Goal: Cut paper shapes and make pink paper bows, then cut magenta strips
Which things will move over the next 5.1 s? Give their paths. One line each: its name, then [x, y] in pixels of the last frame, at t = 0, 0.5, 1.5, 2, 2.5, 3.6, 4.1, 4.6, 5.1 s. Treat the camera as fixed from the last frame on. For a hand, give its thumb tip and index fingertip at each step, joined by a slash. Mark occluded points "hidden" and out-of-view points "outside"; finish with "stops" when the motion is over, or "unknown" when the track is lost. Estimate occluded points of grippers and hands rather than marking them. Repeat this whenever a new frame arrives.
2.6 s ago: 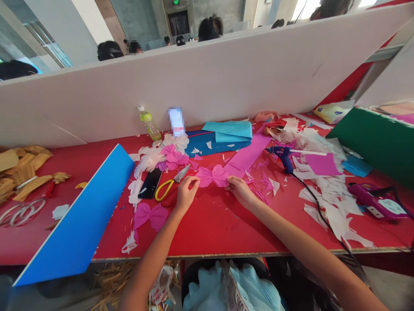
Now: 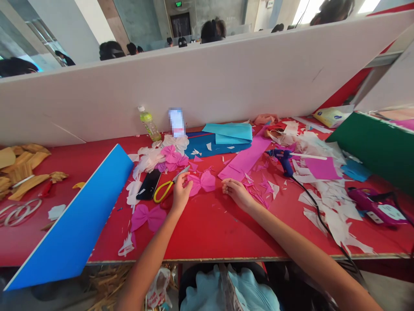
pink paper bow: [200, 182] [172, 156] stops
long folded magenta paper strip: [247, 158] [247, 158] [247, 158] [249, 154] [250, 157] [250, 155] [243, 148] [220, 152] [183, 165]
left hand: [191, 181]/[189, 173] [165, 162]/[162, 156] [221, 172]/[220, 168] [228, 165]/[226, 162] [234, 168]/[234, 168] [230, 165]/[235, 157] [209, 158]/[218, 147] [176, 156]/[182, 143] [135, 184]/[137, 180]
right hand: [225, 183]/[224, 184] [225, 183]/[224, 184] [215, 199]/[228, 204] [217, 194]/[227, 201] [218, 191]/[226, 199] [218, 189]/[226, 197] [217, 188]/[225, 197] [217, 189]/[225, 197] [218, 188]/[222, 197]

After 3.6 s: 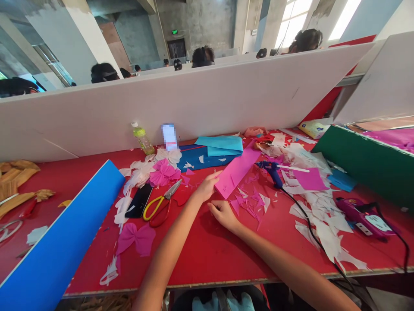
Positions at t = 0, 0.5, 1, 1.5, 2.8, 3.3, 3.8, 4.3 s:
long folded magenta paper strip: [237, 170] [228, 165] [202, 171] [173, 181] [177, 195] [175, 212] [177, 219] [184, 225]
left hand: [221, 179]/[226, 171] [199, 173]/[208, 162] [164, 173]/[171, 160] [124, 202]/[127, 197] [181, 193]/[188, 182] [179, 194]/[184, 184] [183, 198]/[189, 187] [190, 203]/[195, 191]

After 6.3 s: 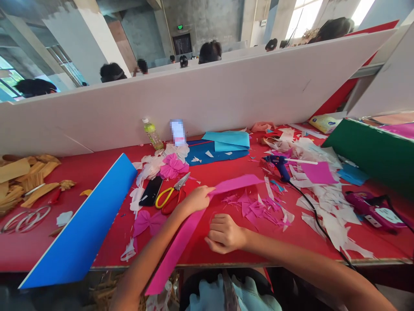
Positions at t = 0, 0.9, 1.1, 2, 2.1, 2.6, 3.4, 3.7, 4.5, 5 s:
long folded magenta paper strip: [199, 213] [185, 206] [182, 208] [179, 209] [181, 210] [195, 208] [195, 197] [197, 190] [199, 191] [207, 190]
pile of magenta paper scraps: [259, 209] [259, 209] [266, 207] [282, 207] [283, 197] stops
left hand: [209, 197]/[219, 190] [189, 190]/[197, 182] [186, 190]/[193, 184] [186, 192]/[192, 188] [190, 190]/[194, 187] [197, 181]/[201, 170] unknown
right hand: [205, 237]/[216, 244] [204, 214]/[194, 225] [230, 194]/[220, 196] [271, 187]/[263, 183] [256, 195]/[245, 192] [268, 192]/[262, 187] [227, 199]/[220, 193] [227, 195]/[221, 194] [225, 195]/[222, 190] [241, 176]/[238, 177]

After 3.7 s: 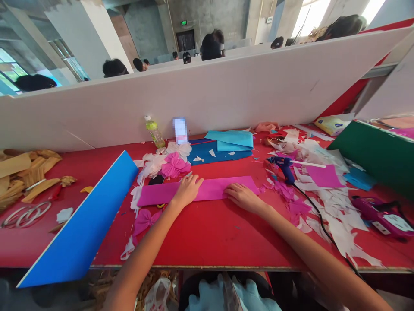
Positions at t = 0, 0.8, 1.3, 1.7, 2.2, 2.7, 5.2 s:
long folded magenta paper strip: [199, 190] [201, 191] [209, 190] [211, 190] [207, 183] [210, 185] hidden
left hand: [198, 186]/[204, 182] [198, 195]/[200, 195] [173, 191]/[178, 187] [170, 184]/[172, 183] [170, 174]/[171, 176] [174, 176]/[172, 176] [195, 191]/[196, 192]
right hand: [229, 196]/[224, 194] [228, 195]/[224, 190] [245, 177]/[241, 178] [247, 161]/[245, 163] [223, 183]/[217, 174] [228, 192]/[222, 179] unknown

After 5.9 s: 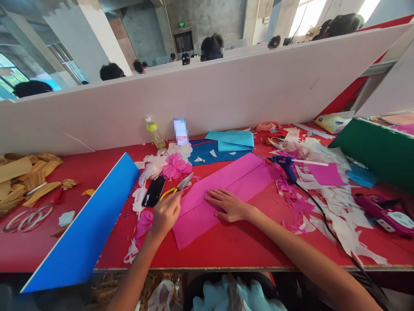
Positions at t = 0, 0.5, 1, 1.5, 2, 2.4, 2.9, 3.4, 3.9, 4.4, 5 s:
red petal-shaped template: hidden [197, 211] [196, 216] [196, 218] [193, 218] stops
left hand: [176, 202]/[184, 194] [186, 219]/[196, 215] [187, 225]/[195, 220] [186, 227]/[194, 222] [183, 228]/[192, 222] [182, 228]/[190, 222] [181, 227]/[188, 222] [171, 193]/[174, 193] [178, 191]/[170, 196] [166, 199]/[168, 200] [163, 202]/[167, 191]

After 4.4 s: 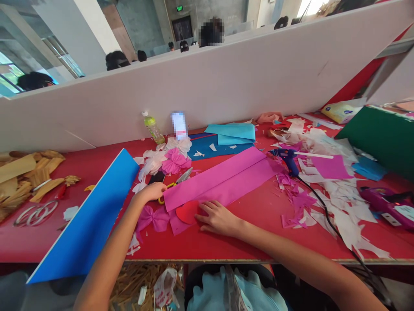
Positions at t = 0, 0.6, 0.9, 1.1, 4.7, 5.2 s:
yellow and red handled scissors: [173, 185] [172, 185] [172, 185] [172, 185] [130, 224] [136, 222]
left hand: [165, 194]/[168, 195] [162, 197]/[166, 186] [164, 202]/[167, 189] [166, 201]/[167, 187] [122, 233]/[120, 233] [128, 235]/[125, 233]

